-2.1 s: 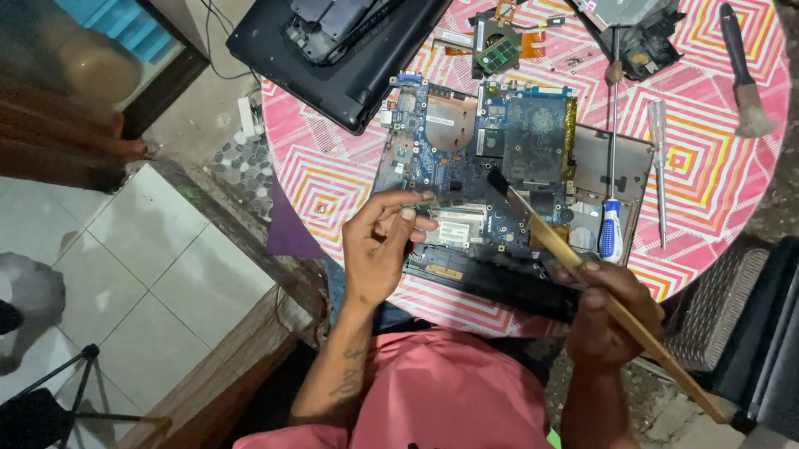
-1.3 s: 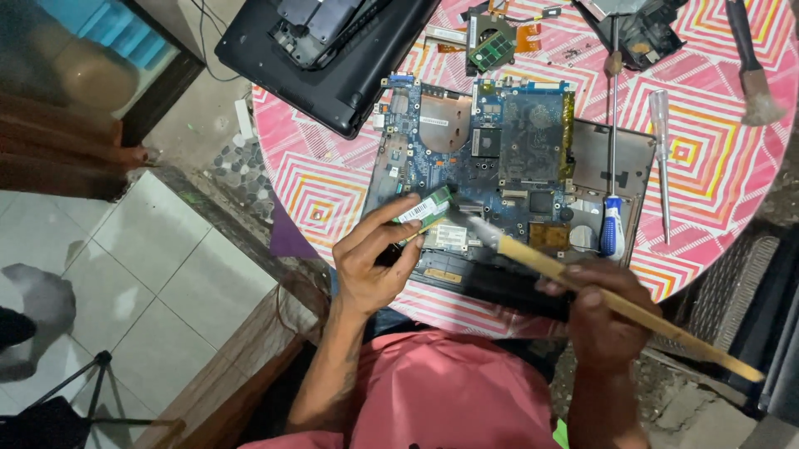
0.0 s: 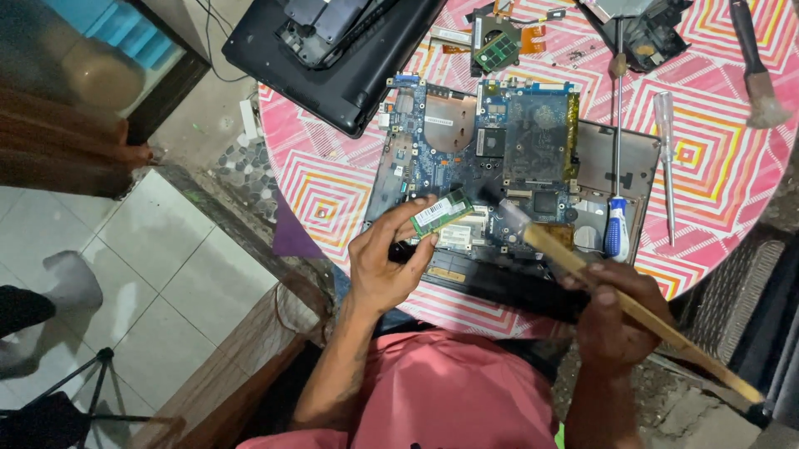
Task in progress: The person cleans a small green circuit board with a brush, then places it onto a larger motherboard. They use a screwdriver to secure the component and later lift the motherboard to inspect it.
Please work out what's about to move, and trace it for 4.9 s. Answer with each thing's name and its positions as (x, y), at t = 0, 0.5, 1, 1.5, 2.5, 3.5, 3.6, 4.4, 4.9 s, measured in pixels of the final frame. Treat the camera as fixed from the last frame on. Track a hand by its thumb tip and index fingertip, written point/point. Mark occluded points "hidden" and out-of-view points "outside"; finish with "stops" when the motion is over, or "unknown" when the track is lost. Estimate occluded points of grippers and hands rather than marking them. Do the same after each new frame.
long wooden-handled paintbrush: (622, 299) (603, 302) (633, 299) (594, 295) (569, 321) (747, 222) (732, 205) (692, 166) (692, 166)
green RAM module: (439, 213) (449, 226) (437, 213) (434, 210) (438, 210) (413, 217) (414, 218) (446, 238) (453, 237)
left hand: (434, 234)/(422, 203) (442, 243)/(427, 206) (427, 233)/(422, 209) (403, 217)/(416, 201) (407, 237)/(421, 198) (394, 224)/(391, 208) (397, 225)/(393, 209) (430, 235)/(418, 226) (438, 236)/(430, 223)
right hand: (605, 293)/(599, 273) (580, 290)/(570, 275) (615, 286)/(602, 269) (580, 287)/(574, 273) (540, 311)/(523, 296) (737, 226)/(735, 206) (726, 216)/(722, 192) (467, 255)/(470, 238) (470, 249)/(471, 224)

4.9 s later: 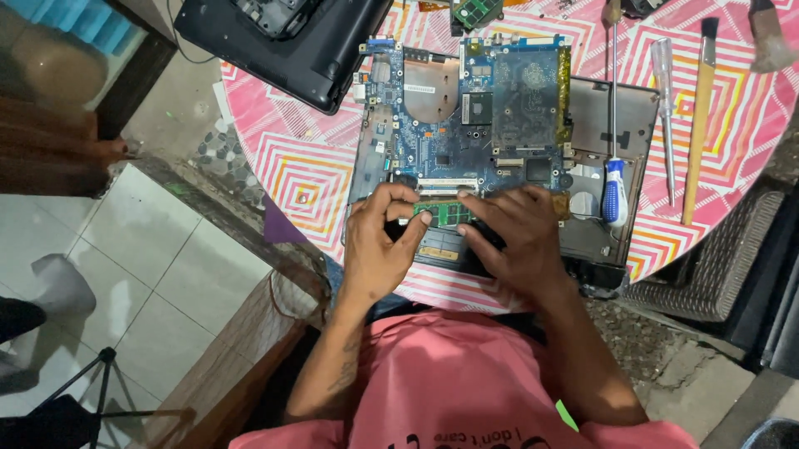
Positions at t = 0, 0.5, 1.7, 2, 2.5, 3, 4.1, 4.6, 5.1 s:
left hand: (426, 215)/(416, 202) (429, 228)/(423, 194) (426, 221)/(417, 182) (426, 221)/(417, 182) (426, 222)/(420, 184) (446, 221)/(432, 193) (433, 220)/(429, 172) stops
right hand: (460, 226)/(460, 199) (466, 224)/(465, 202) (466, 223)/(468, 218) (464, 224)/(465, 218) (466, 222)/(462, 216) (466, 224)/(464, 220) (467, 215)/(465, 209) (455, 213)/(453, 179) (455, 213)/(450, 182)

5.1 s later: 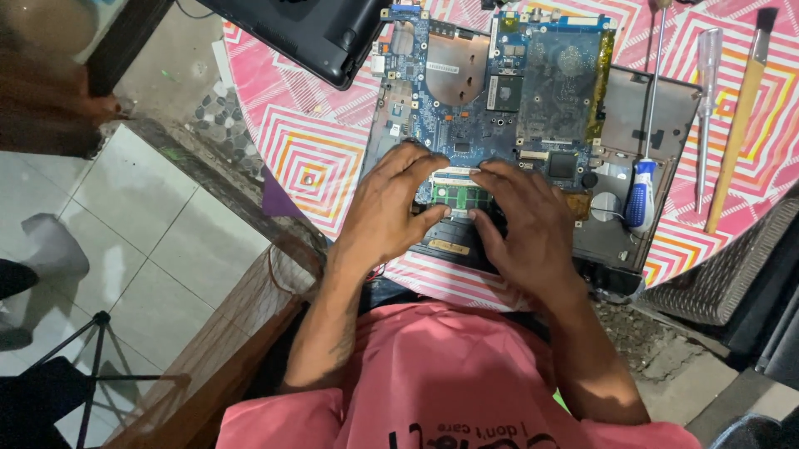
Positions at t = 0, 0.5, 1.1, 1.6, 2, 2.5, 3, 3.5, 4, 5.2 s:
left hand: (443, 209)/(451, 164) (442, 207)/(449, 163) (442, 212)/(452, 161) (439, 207)/(451, 161) (439, 205)/(449, 159) (432, 200)/(449, 165) (435, 215)/(446, 169) (439, 213)/(447, 167) (447, 205)/(453, 158) (453, 181)/(455, 161)
right hand: (472, 208)/(471, 174) (470, 205)/(473, 176) (472, 210)/(476, 176) (476, 204)/(472, 176) (476, 200)/(475, 176) (486, 201)/(473, 179) (477, 207)/(487, 183) (469, 209)/(479, 173) (482, 221)/(490, 194) (742, 183)/(748, 176)

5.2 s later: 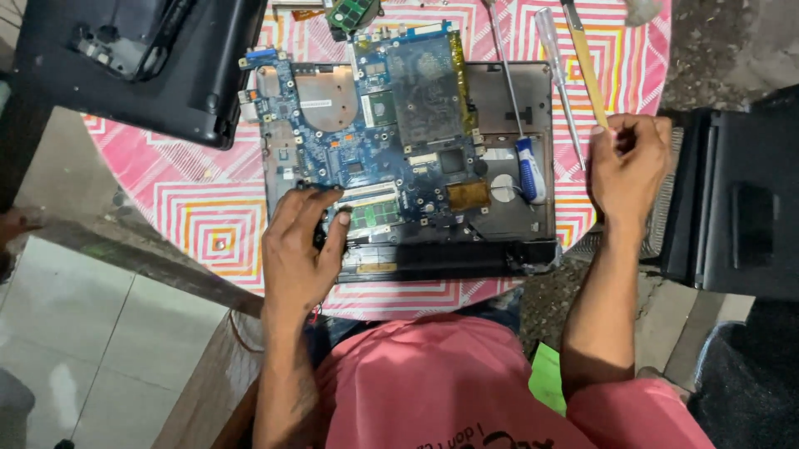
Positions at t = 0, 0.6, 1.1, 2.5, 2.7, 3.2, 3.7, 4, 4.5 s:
long wooden-handled paintbrush: (588, 69) (512, 226) (479, 253) (530, 237) (534, 241) (534, 252) (556, 250) (499, 246) (490, 244)
left hand: (340, 213)/(340, 193) (330, 221)/(323, 196) (321, 223)/(332, 189) (312, 220)/(336, 206) (317, 220)/(336, 208) (321, 221)/(335, 210) (323, 219)/(336, 208) (310, 221)/(335, 204) (307, 220)/(333, 201)
right hand: (609, 133)/(611, 126) (583, 245)/(583, 236) (546, 336)/(513, 282) (443, 234)/(431, 233) (438, 233)/(425, 237) (452, 228)/(441, 228) (465, 223)/(451, 225) (426, 232)/(414, 234) (423, 228)/(413, 228)

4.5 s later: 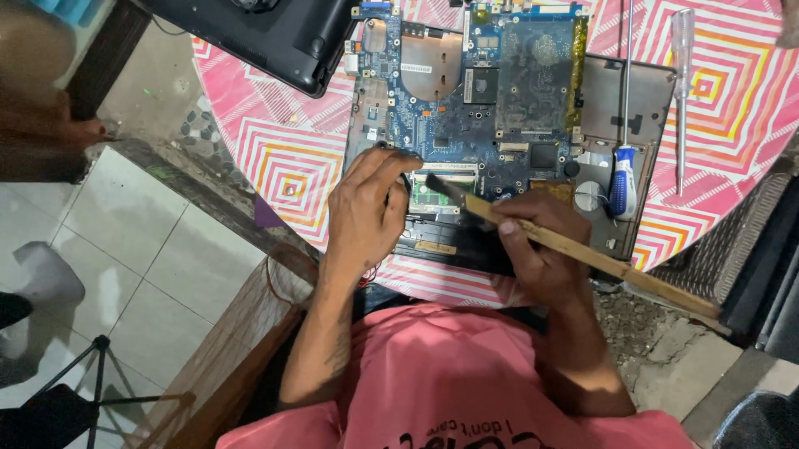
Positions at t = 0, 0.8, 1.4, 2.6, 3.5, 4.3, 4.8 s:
long wooden-handled paintbrush: (572, 248) (610, 253) (623, 256) (766, 147) (715, 139) stops
green RAM module: hidden outside outside outside outside outside (531, 49)
left hand: (391, 182)/(421, 168) (390, 180)/(422, 168) (393, 178)/(422, 169) (407, 178)/(427, 167) (402, 180)/(419, 173) (399, 183)/(412, 177) (415, 185)/(418, 174)
right hand: (509, 216)/(496, 214) (533, 218)/(517, 216) (550, 213)/(530, 218) (750, 135)/(735, 116) (747, 132)/(758, 100) outside (563, 72)/(562, 35)

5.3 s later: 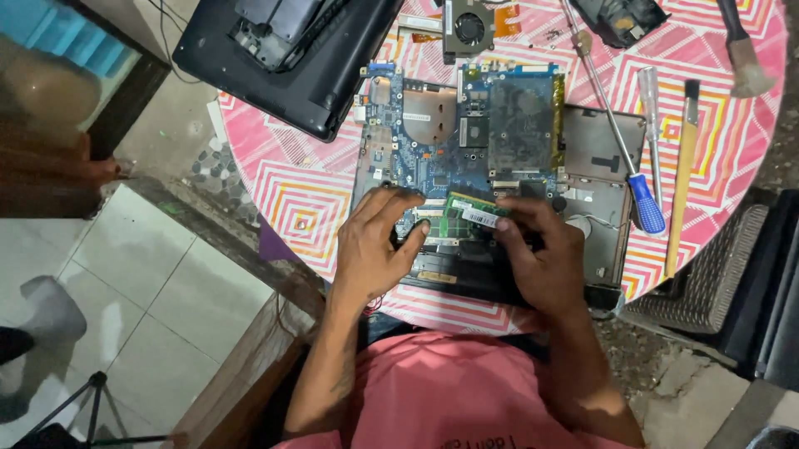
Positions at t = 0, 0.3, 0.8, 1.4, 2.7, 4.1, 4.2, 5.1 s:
green RAM module: (476, 213) (457, 222) (450, 228) (443, 221) (446, 221) (425, 238) (436, 233) (444, 224)
left hand: (424, 223)/(422, 204) (432, 233)/(432, 203) (426, 236)/(427, 212) (429, 233)/(426, 204) (429, 233)/(431, 200) (435, 252)/(433, 219) (436, 248)/(427, 204) (426, 233)/(426, 191)
right hand: (505, 219)/(500, 200) (484, 221)/(476, 203) (457, 251)/(462, 214) (461, 232)/(459, 224) (471, 235)/(466, 233) (443, 254)/(442, 244) (459, 252)/(459, 242) (465, 236)/(464, 228)

